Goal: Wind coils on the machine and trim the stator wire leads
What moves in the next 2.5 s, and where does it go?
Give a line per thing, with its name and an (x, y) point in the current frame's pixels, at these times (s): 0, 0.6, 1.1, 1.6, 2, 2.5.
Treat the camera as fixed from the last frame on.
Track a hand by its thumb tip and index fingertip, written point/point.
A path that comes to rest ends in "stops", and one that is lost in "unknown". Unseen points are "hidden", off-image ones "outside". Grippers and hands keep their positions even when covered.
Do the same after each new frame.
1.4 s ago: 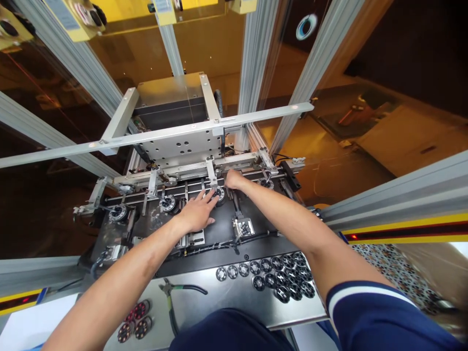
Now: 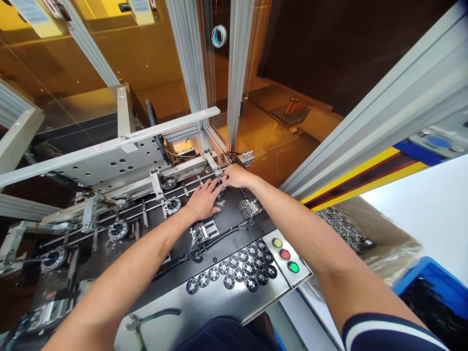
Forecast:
right hand: (219, 183)/(221, 180) (215, 170)/(217, 168) (224, 171)/(227, 169) (223, 177)/(226, 176) (220, 175)/(223, 174) unknown

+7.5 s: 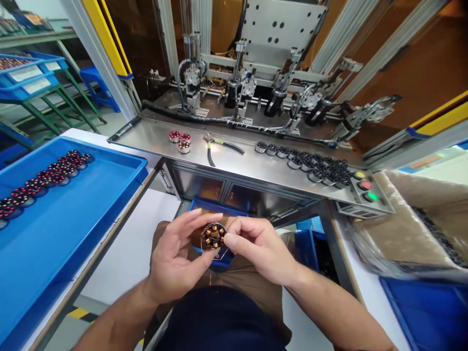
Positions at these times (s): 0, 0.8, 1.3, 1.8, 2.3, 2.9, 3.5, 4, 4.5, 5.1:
copper-wound stator with wire leads: (214, 236) (234, 231) (232, 231) (236, 242) (236, 236) (234, 238) (239, 243) (242, 250) (246, 248) (254, 254)
left hand: (213, 251)/(198, 211) (232, 241)/(220, 199) (227, 244)/(224, 204) (245, 260)/(233, 206) (232, 251)/(223, 206) (234, 254)/(227, 209) (238, 261)/(240, 230) (242, 271)/(244, 230) (249, 269)/(251, 233) (266, 280)/(250, 259)
right hand: (223, 238)/(233, 251) (238, 266)/(232, 260) (263, 249)/(247, 247) (253, 256)/(257, 267) (263, 254)/(257, 240) (255, 242)/(259, 251) (264, 249)/(263, 242) (262, 236)/(263, 246) (265, 243)/(268, 253) (256, 248)/(257, 255)

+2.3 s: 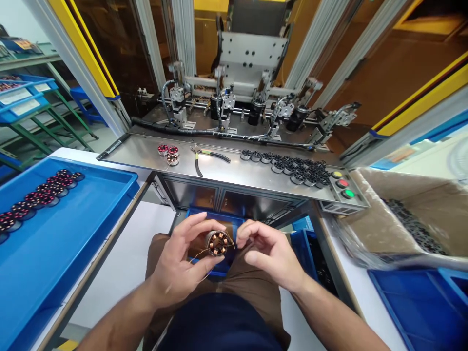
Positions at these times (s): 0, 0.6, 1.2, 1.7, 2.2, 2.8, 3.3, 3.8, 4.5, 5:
copper-wound stator with wire leads: (218, 244) (216, 246) (221, 250) (223, 256) (228, 254) (236, 259) (229, 263) (228, 261) (218, 258) (226, 257)
left hand: (217, 259)/(203, 217) (218, 261)/(208, 219) (221, 267)/(221, 238) (224, 276)/(224, 238) (230, 274)/(231, 240) (245, 282)/(230, 264) (242, 298)/(229, 258) (240, 299)/(220, 262) (216, 285)/(207, 258) (221, 272)/(220, 234)
right hand: (242, 259)/(240, 245) (235, 248)/(240, 256) (243, 253)/(244, 247) (242, 241)/(245, 251) (244, 248)/(249, 257) (238, 254)/(241, 261) (232, 257)/(237, 264) (232, 259)/(237, 264) (231, 266)/(235, 274) (243, 264)/(250, 275)

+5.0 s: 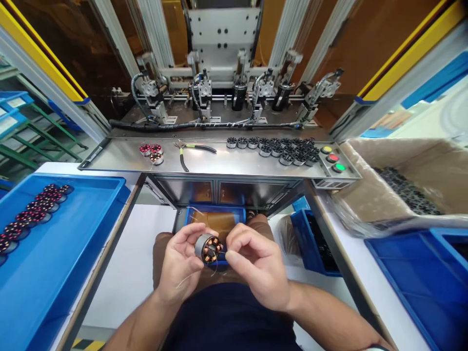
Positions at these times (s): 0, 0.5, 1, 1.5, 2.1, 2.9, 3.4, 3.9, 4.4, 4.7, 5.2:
copper-wound stator with wire leads: (208, 249) (212, 242) (211, 247) (211, 242) (206, 237) (207, 248) (207, 252) (208, 248) (217, 255) (219, 252) (214, 248)
left hand: (202, 264)/(202, 227) (207, 256)/(209, 227) (206, 260)/(207, 232) (205, 253)/(205, 225) (215, 269)/(208, 223) (218, 260)/(212, 232) (219, 269)/(214, 235) (221, 261)/(213, 231) (226, 275)/(228, 243) (226, 274)/(223, 236) (229, 267)/(210, 236)
right hand: (227, 253)/(234, 263) (232, 271)/(242, 249) (230, 240)/(230, 244) (233, 231)/(231, 233) (222, 250)/(224, 257) (228, 253)/(226, 252) (229, 253)/(223, 255) (229, 260)/(224, 255) (228, 281)/(221, 268) (233, 261)/(228, 262) (235, 256)/(229, 253)

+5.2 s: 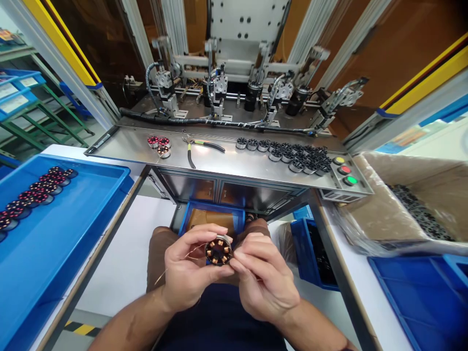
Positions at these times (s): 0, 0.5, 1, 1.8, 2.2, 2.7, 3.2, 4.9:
copper-wound stator with wire leads: (219, 252) (223, 237) (225, 238) (228, 249) (227, 246) (229, 250) (224, 255) (221, 252)
left hand: (232, 273)/(216, 239) (224, 265)/(226, 226) (215, 251)/(229, 235) (224, 253)/(233, 246) (229, 268)/(223, 239) (227, 267)/(218, 233) (216, 267)/(213, 244) (199, 265)/(199, 249)
right hand: (241, 262)/(236, 260) (239, 241)/(235, 248) (242, 242)/(238, 248) (251, 258)/(243, 257) (241, 239)/(240, 257) (237, 236)/(235, 253) (236, 239)/(236, 253) (241, 246)/(232, 252)

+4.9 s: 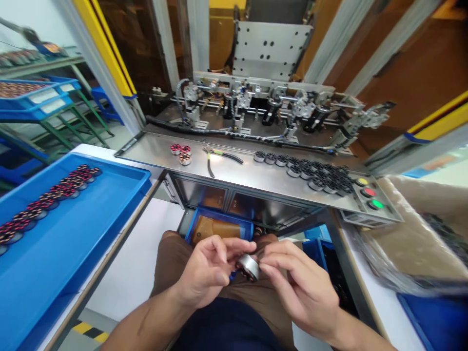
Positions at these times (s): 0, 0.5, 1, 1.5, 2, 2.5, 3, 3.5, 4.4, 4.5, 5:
copper-wound stator with wire leads: (248, 267) (233, 269) (228, 273) (234, 268) (239, 273) (243, 262) (237, 249) (234, 247) (247, 264) (247, 262) (234, 259)
left hand: (229, 279)/(223, 261) (226, 309)/(241, 258) (218, 272)/(239, 266) (228, 256)/(257, 279) (226, 248)/(254, 271) (239, 292)/(231, 253) (238, 269)/(234, 246) (233, 266)/(228, 245) (246, 283)/(248, 250) (243, 281)/(246, 250) (232, 273)/(237, 251)

